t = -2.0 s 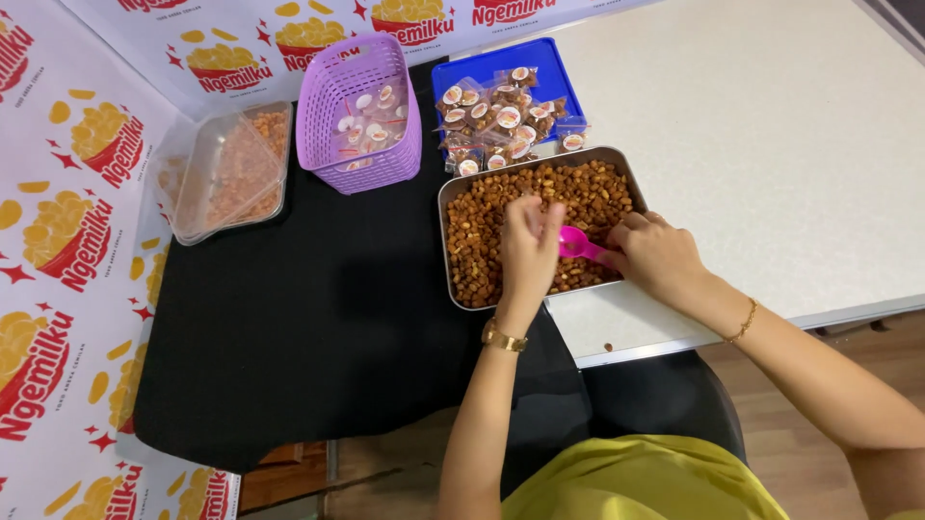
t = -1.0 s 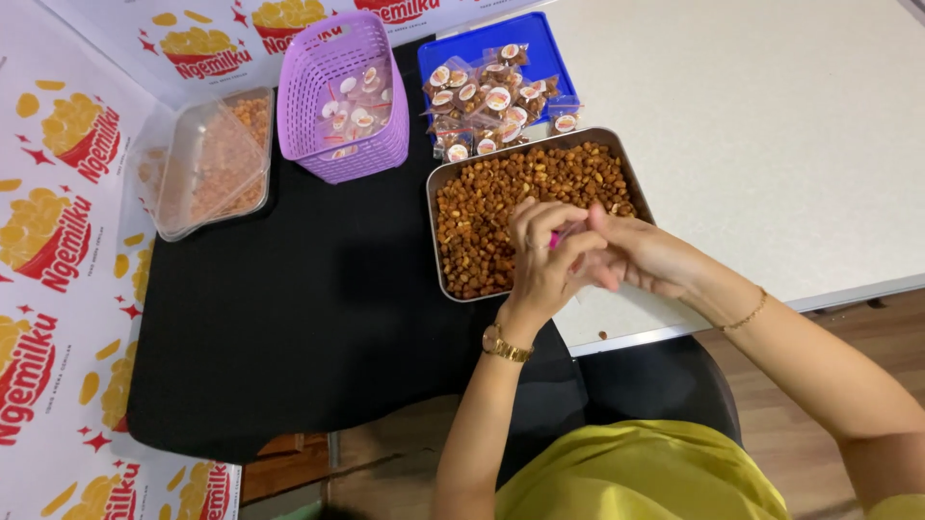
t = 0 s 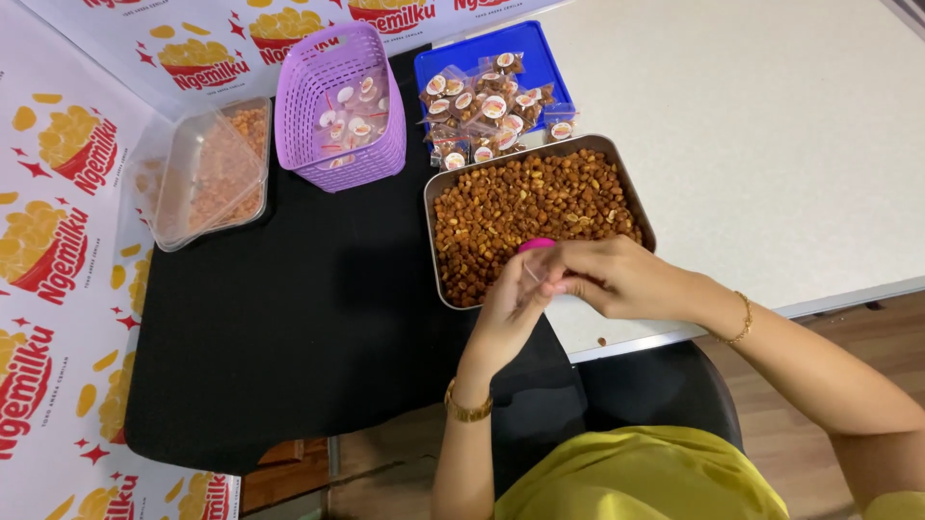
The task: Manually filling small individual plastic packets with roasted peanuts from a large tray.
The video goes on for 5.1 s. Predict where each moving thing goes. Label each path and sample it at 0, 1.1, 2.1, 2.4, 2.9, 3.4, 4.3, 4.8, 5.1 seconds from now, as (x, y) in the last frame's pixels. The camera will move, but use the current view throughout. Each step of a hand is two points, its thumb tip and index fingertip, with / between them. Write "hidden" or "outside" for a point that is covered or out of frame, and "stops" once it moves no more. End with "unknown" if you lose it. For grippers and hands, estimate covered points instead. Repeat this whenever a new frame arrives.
pink plastic scoop: (539, 246) (540, 226) (508, 220) (542, 188) (531, 196) (522, 201) (553, 167) (553, 176) (532, 197)
small clear plastic packet: (536, 274) (504, 361) (489, 330) (491, 244) (508, 239) (502, 242) (481, 246) (483, 245) (491, 247)
left hand: (555, 277)/(545, 246) (520, 370)/(508, 336) (511, 339)/(485, 303) (521, 258)/(480, 223) (536, 250)/(500, 217) (529, 247)/(496, 217) (499, 242)/(477, 220) (510, 244)/(479, 221) (517, 247)/(485, 222)
right hand: (548, 286)/(553, 288) (550, 221)/(546, 219) (531, 198)/(517, 213) (576, 149)/(557, 167) (551, 154)/(545, 179) (540, 172)/(537, 186) (575, 148)/(564, 153) (584, 144)/(570, 158) (559, 155)/(548, 178)

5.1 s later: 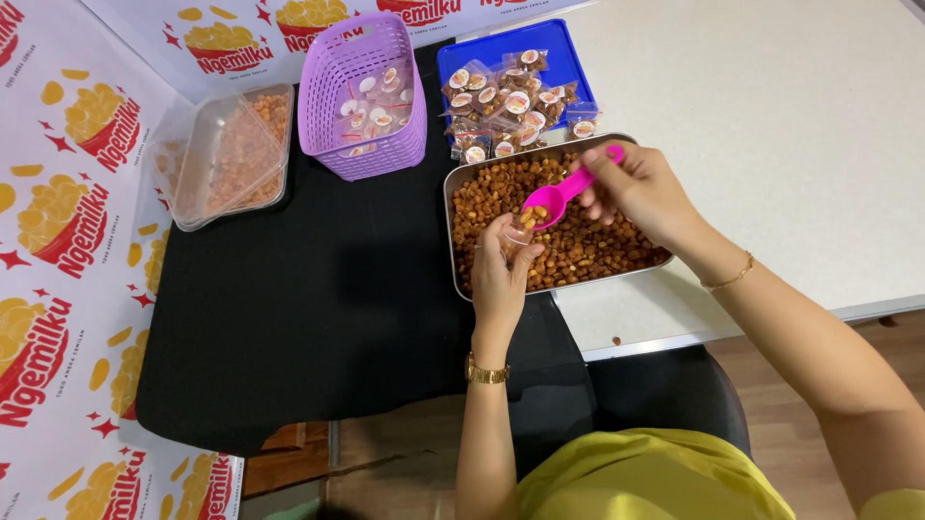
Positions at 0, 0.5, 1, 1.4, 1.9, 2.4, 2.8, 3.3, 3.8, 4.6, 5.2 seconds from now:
pink plastic scoop: (569, 188) (553, 201) (594, 157) (619, 178) (619, 174) (592, 180) (561, 195) (555, 206) (611, 194) (633, 211) (633, 211)
small clear plastic packet: (513, 241) (517, 240) (489, 236) (501, 248) (503, 244) (517, 243) (521, 241) (522, 243) (507, 243) (559, 238) (562, 245)
left hand: (540, 242)/(508, 217) (541, 242)/(511, 218) (451, 225)/(494, 200) (465, 227)/(507, 206) (461, 229)/(518, 214) (489, 233)/(529, 219) (503, 232)/(535, 227) (500, 232)/(533, 227) (520, 232)/(519, 211) (549, 219)/(555, 213) (558, 225)/(556, 218)
right hand: (589, 151)/(576, 174) (562, 182)/(556, 191) (612, 156)/(591, 149) (622, 156)/(625, 171) (644, 145)/(627, 163) (621, 136)/(600, 163) (578, 164)/(567, 185) (566, 192)/(556, 201) (613, 208)/(605, 196) (558, 228)/(553, 225) (563, 219)/(563, 222)

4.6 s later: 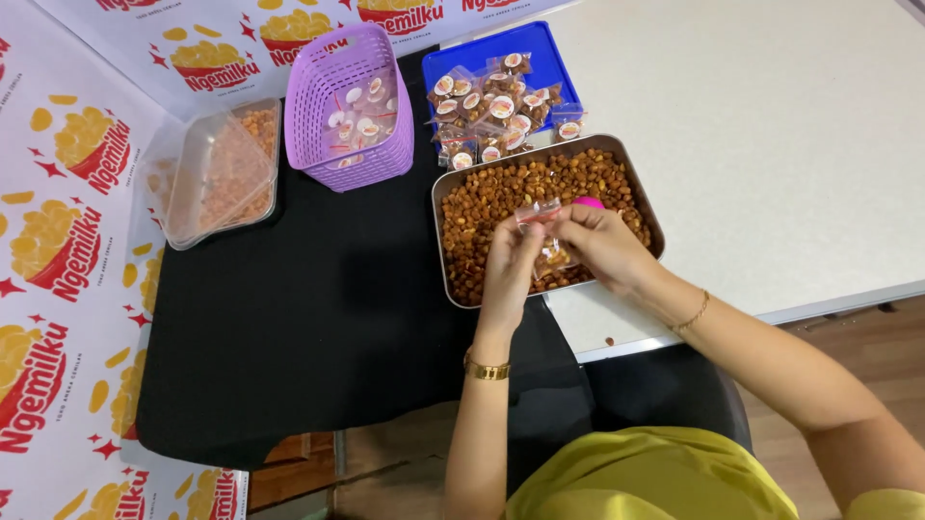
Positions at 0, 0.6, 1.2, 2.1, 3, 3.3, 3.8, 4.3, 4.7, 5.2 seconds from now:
small clear plastic packet: (546, 240) (552, 246) (543, 252) (554, 233) (561, 243) (563, 246) (572, 268) (608, 352) (644, 420) (624, 348)
left hand: (535, 221)/(541, 215) (545, 226)/(543, 219) (535, 220)/(522, 215) (556, 239)/(545, 220) (548, 233)/(545, 226) (555, 236)/(553, 232) (568, 252)/(563, 252) (602, 340)/(592, 345) (654, 423)/(616, 433) (601, 330)/(594, 341)
right hand: (546, 230)/(541, 227) (552, 220)/(552, 223) (543, 231)/(537, 224) (554, 221)/(551, 208) (570, 229)/(570, 224) (568, 236)/(570, 230) (573, 254)/(577, 257) (619, 343)/(614, 342) (659, 426)/(657, 424) (623, 362)/(600, 332)

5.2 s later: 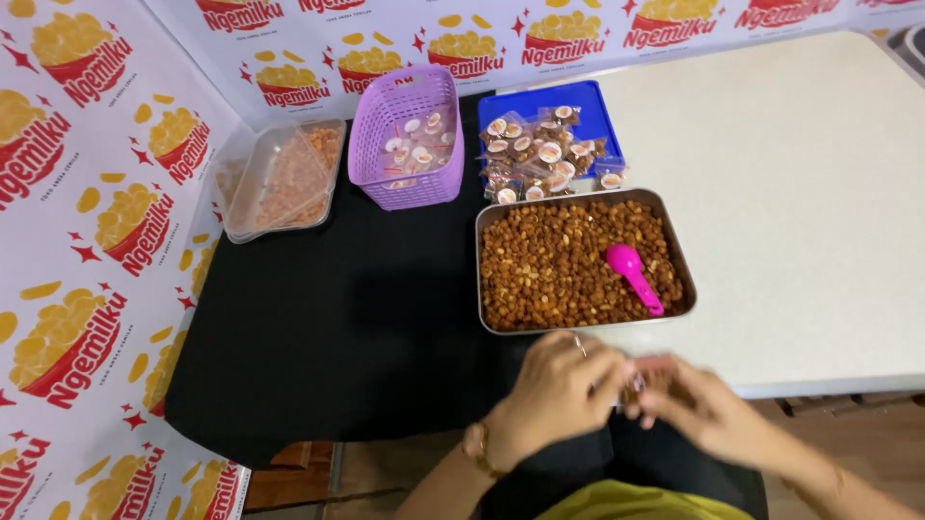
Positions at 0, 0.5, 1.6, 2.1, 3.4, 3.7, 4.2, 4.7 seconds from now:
small clear plastic packet: (645, 384) (581, 172) hidden hidden hidden hidden hidden hidden
small clear plastic packet: hidden hidden hidden (542, 215) (543, 274) (539, 277) (527, 282) (560, 324)
left hand: (625, 361)/(617, 372) (424, 163)/(422, 158) (403, 135)/(400, 138) (518, 228)/(522, 212) (562, 277)/(528, 245) (558, 277)/(526, 247) (552, 269)/(516, 248) (563, 310)/(558, 275)
right hand: (641, 400)/(621, 369) (584, 182)/(589, 165) (668, 211)/(669, 197) (580, 225)/(582, 197) (541, 264)/(542, 251) (542, 265)/(545, 258) (545, 282)/(548, 264) (570, 355)/(576, 322)

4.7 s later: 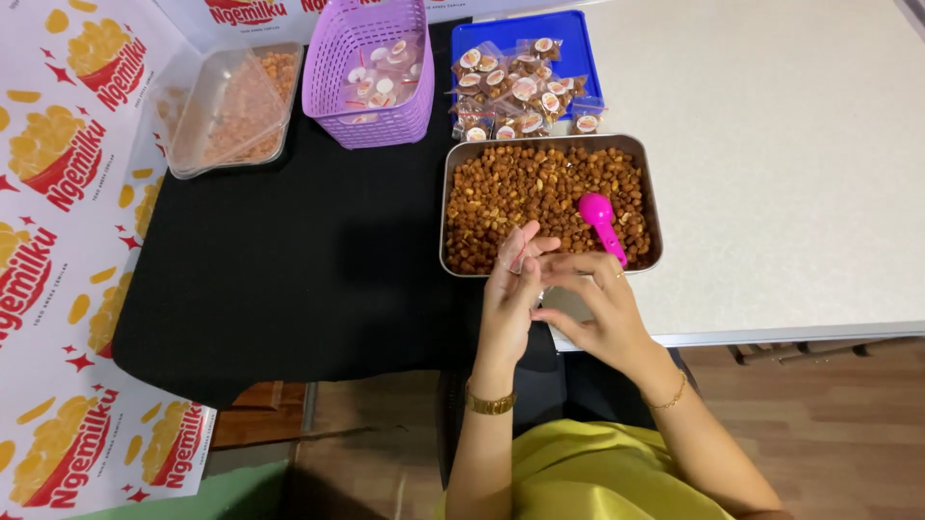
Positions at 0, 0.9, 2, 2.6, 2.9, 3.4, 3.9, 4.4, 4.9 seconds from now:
pink plastic scoop: (603, 225) (603, 225) (602, 201) (532, 163) (505, 173) (522, 174) (551, 156) (530, 179) (541, 180)
small clear plastic packet: (526, 274) (546, 282) (497, 279) (501, 297) (477, 287) (471, 274) (496, 218) (500, 224) (464, 218)
left hand: (530, 260)/(528, 223) (567, 287)/(542, 246) (522, 288)/(491, 252) (527, 307)/(497, 268) (502, 293)/(468, 254) (498, 279)/(460, 243) (523, 223)/(487, 190) (524, 227)/(493, 196) (480, 219)/(453, 198)
right hand: (535, 307)/(542, 273) (545, 289)/(546, 295) (625, 220)/(635, 225) (541, 142)/(542, 144) (517, 159)/(513, 158) (548, 143)/(538, 154) (587, 113)/(568, 126) (549, 151)/(540, 159) (555, 152)/(548, 164)

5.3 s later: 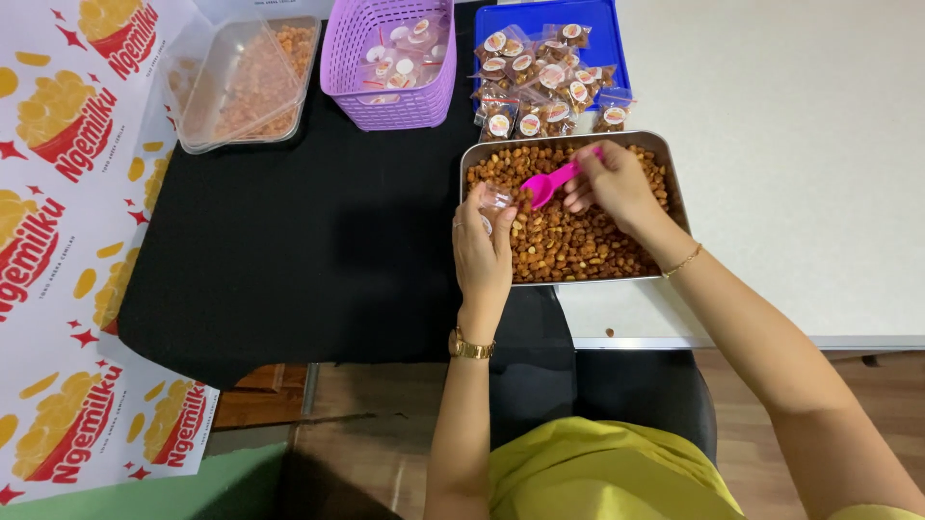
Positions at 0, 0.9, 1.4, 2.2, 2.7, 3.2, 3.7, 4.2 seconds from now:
pink plastic scoop: (558, 178) (563, 168) (554, 175) (570, 192) (556, 201) (580, 162) (555, 178) (555, 186)
small clear plastic packet: (493, 207) (515, 214) (512, 215) (507, 208) (504, 209) (510, 213) stops
left hand: (513, 207)/(483, 183) (535, 220)/(506, 188) (530, 217)/(501, 188) (517, 214)/(500, 185) (524, 215)/(494, 184) stops
right hand: (584, 152)/(570, 161) (598, 133)/(581, 145) (580, 157)/(565, 159) (594, 166)/(581, 178) (579, 177)/(569, 186) (620, 134)/(604, 143) (583, 167)/(570, 160) (587, 181)/(571, 169)

